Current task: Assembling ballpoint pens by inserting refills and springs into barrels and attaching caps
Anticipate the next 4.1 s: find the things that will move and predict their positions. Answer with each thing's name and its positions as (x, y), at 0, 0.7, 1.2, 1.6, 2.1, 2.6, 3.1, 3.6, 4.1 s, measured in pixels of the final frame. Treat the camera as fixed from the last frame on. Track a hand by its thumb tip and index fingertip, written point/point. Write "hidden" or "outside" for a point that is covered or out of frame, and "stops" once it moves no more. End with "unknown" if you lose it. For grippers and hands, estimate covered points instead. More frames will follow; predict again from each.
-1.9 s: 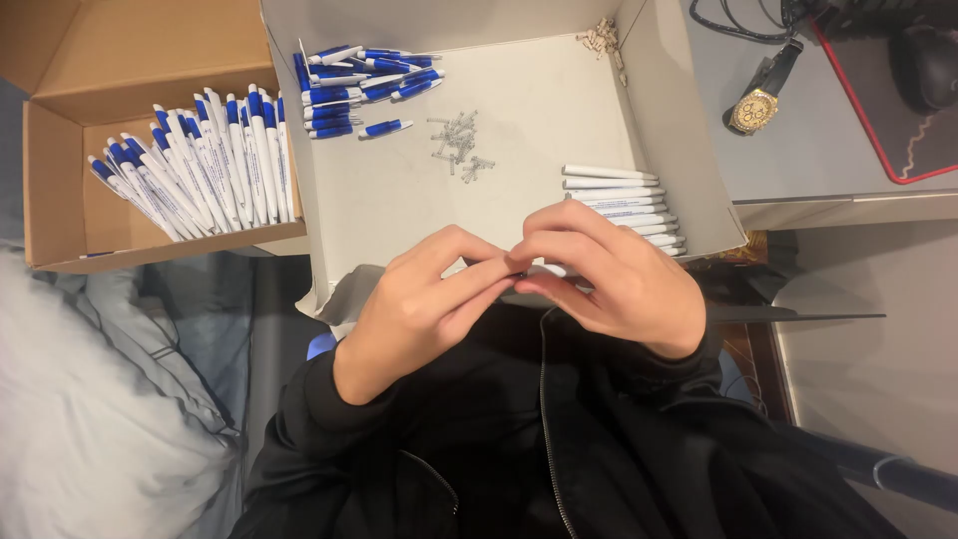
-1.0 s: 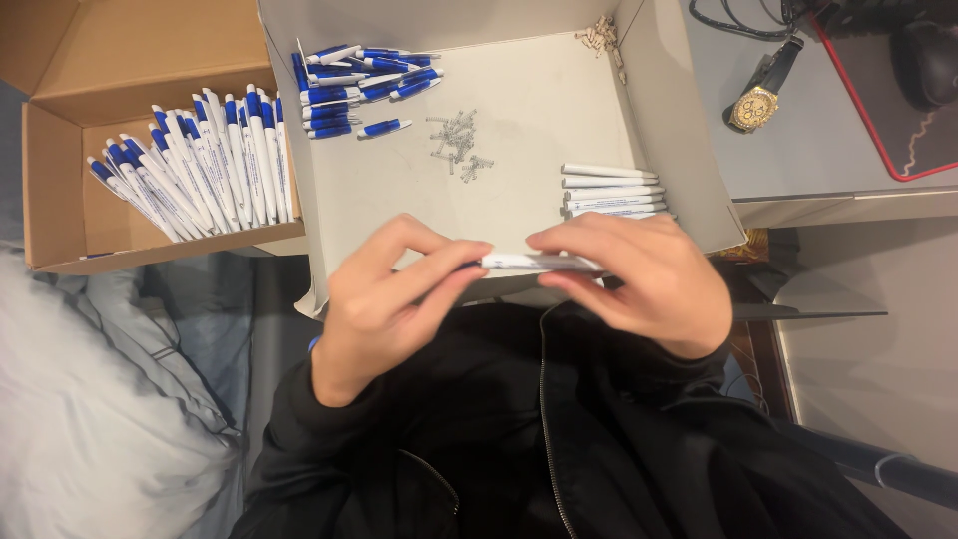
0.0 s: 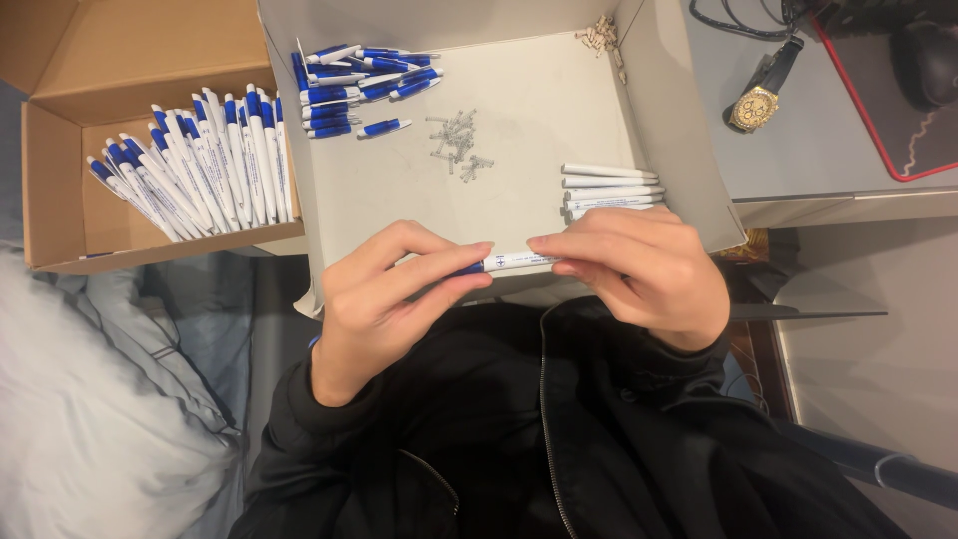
right hand: (558, 255)/(535, 253) (561, 247)/(542, 242) (559, 248)/(539, 243) (555, 255)/(531, 250) (557, 260)/(531, 254) (559, 261)/(530, 248) (564, 259)/(554, 230) (582, 236)/(568, 235) (583, 253)/(563, 246)

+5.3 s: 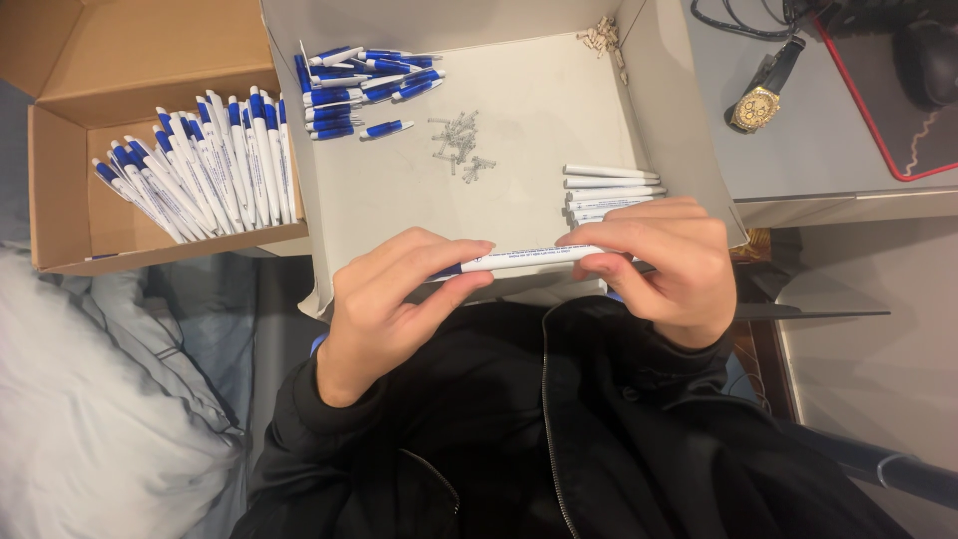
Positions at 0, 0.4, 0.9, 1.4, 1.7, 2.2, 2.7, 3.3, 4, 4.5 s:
left hand: (484, 273)/(489, 250) (486, 273)/(491, 250) (486, 273)/(490, 251) (490, 275)/(497, 245) (504, 296)/(499, 250) (503, 289)/(503, 262) (498, 286)/(497, 273) (483, 274)/(485, 260) (495, 288)/(485, 251) (451, 281)/(490, 249)
right hand: (585, 251)/(567, 250) (587, 250)/(566, 247) (585, 252)/(567, 249) (588, 253)/(567, 251) (587, 260)/(571, 265) (586, 275)/(602, 297) (584, 281)/(562, 254) (577, 246)/(569, 251) (586, 249)/(574, 248) (606, 236)/(623, 293)

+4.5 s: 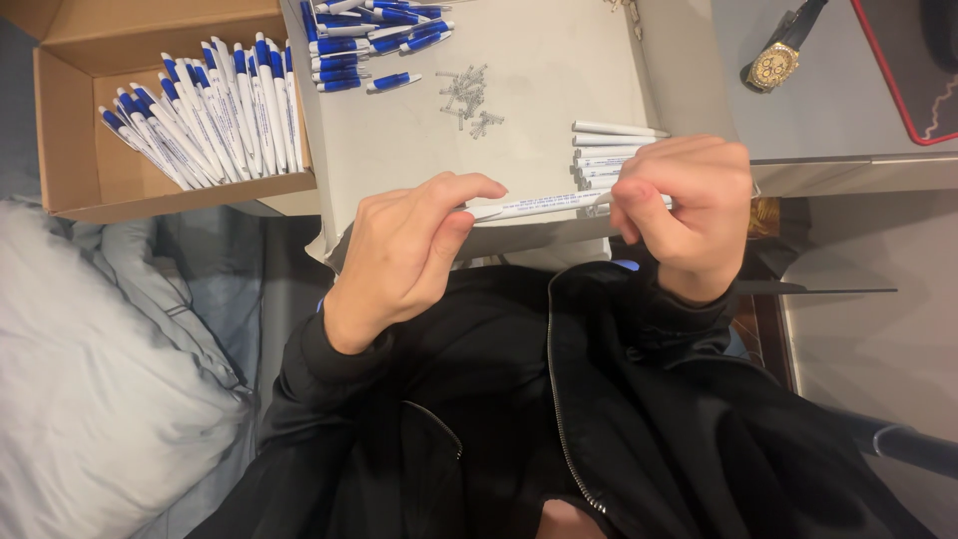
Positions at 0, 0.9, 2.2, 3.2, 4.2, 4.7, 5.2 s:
white pen with blue cap: (543, 205) (540, 186) stops
left hand: (459, 217)/(499, 190) (444, 194)/(471, 174) (467, 200)/(471, 177) (455, 198)/(466, 178) stops
right hand: (617, 174)/(632, 238) (626, 173)/(604, 174) (629, 175)/(625, 212) (624, 174)/(612, 161) (621, 177)/(616, 188) (638, 183)/(634, 219) (641, 177)/(620, 191)

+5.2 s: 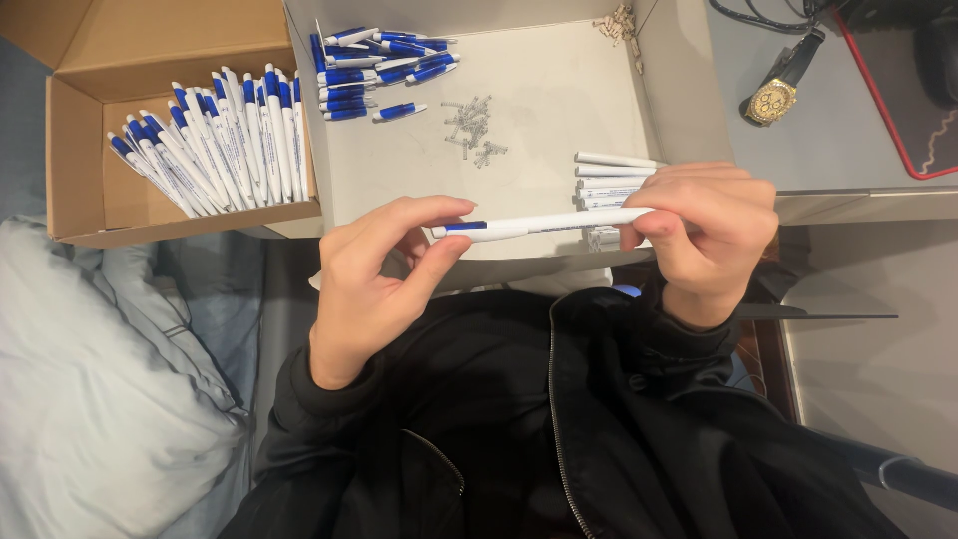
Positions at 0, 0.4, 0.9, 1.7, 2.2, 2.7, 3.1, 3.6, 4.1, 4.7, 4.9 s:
white pen with blue cap: (551, 222) (552, 221) (548, 222) (317, 134) (147, 189) (194, 150) (210, 145) (219, 137) (154, 154) (164, 165) (164, 165)
left hand: (464, 234)/(466, 210) (470, 236)/(472, 214) (469, 232)/(470, 213) (243, 181)/(211, 181) (50, 166)/(70, 149) (164, 95)/(165, 70) (189, 89)/(190, 73) (192, 87)/(187, 64) (119, 103)/(119, 88) (153, 102)/(131, 85) (167, 73)/(156, 59)
right hand: (645, 216)/(623, 225) (642, 216)/(621, 223) (637, 216)/(641, 254) (636, 196)/(612, 207) (656, 180)/(644, 196) (634, 147)/(625, 157) (615, 147)/(615, 155) (608, 154)/(612, 164) (618, 146)/(614, 157) outside/(887, 478) (853, 530)/(857, 474)

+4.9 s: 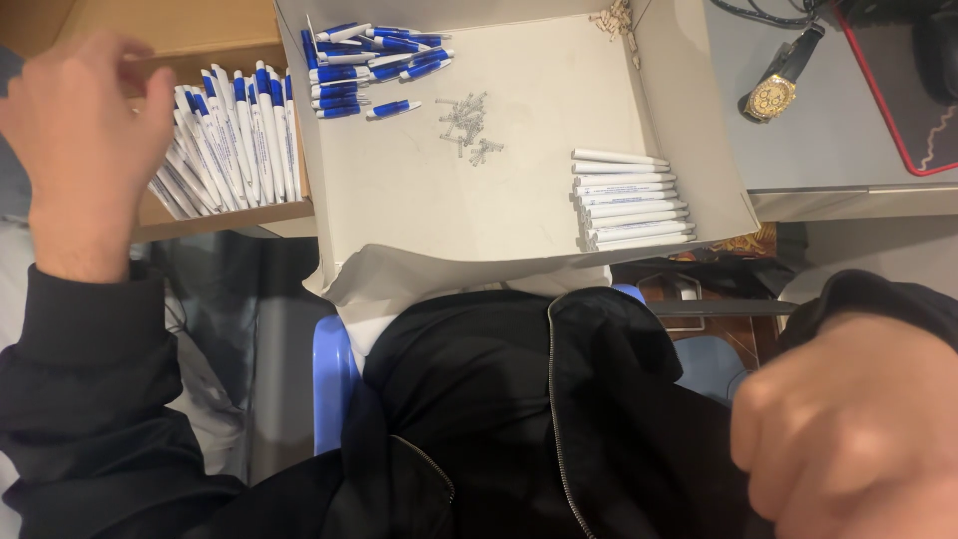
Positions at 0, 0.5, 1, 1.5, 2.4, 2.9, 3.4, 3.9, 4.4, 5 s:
thin white ink refill: hidden hidden hidden hidden (425, 250) (432, 221) hidden hidden hidden hidden
left hand: (155, 72)/(143, 58) (392, 150)/(388, 149) (406, 236)/(400, 235) (388, 226)/(396, 249) (400, 236)/(393, 248) (410, 212)/(402, 224) (406, 147)/(398, 146) (406, 94)/(410, 95) (406, 97)/(417, 103) (391, 83)/(408, 84)
right hand: outside/(856, 481) (612, 175)/(582, 159) (601, 148)/(588, 144) (597, 152)/(584, 149) (601, 150)/(583, 152) (597, 155)/(580, 157) (596, 156)/(581, 158) (596, 158)/(584, 158) (607, 153)/(598, 152) (622, 150)/(619, 158)

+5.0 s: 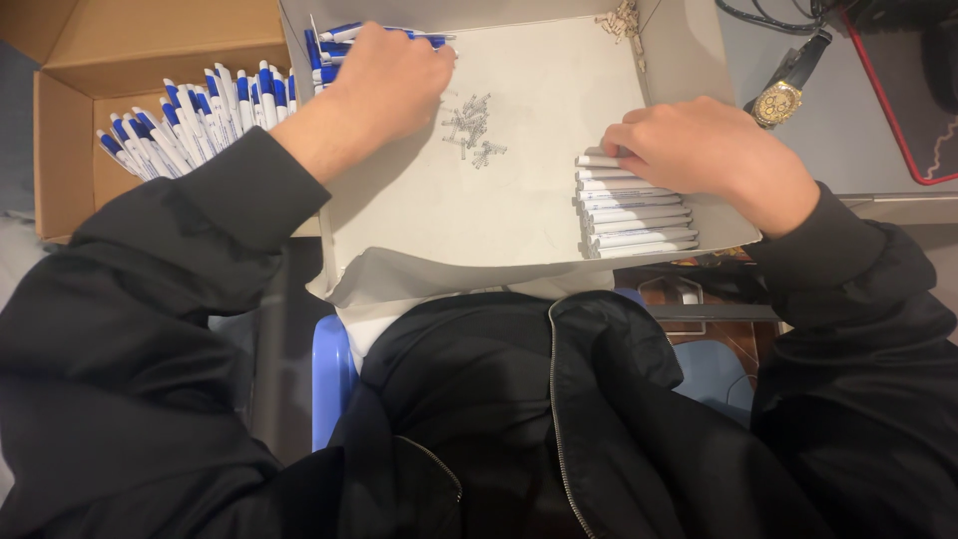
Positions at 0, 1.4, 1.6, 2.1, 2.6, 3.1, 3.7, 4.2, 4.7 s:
white pen barrel: (617, 162) (597, 189) (596, 213) (588, 230) (587, 236) (591, 221) (599, 237) (613, 242) (608, 248)
thin white ink refill: hidden hidden (517, 193) (524, 202) (527, 211) (531, 221) (532, 211) (526, 220) (529, 224)
small metal spring: hidden (523, 196) (527, 204) (536, 211) (542, 218) (549, 215) (558, 217) stops
left hand: (395, 82)/(413, 83) (452, 180)/(470, 191) (452, 188)/(475, 196) (463, 193)/(481, 202) (468, 201)/(479, 215) (494, 207)/(499, 216) (499, 223)/(516, 200) (510, 215)/(497, 212) (517, 219)/(500, 215)
right hand: (627, 153)/(624, 161) (595, 208)/(595, 179) (586, 228)/(586, 200) (596, 232)/(576, 212) (603, 225)/(578, 215) (594, 215)/(578, 197) (598, 223)/(593, 223) (591, 206)/(588, 211) (582, 214)/(585, 216)

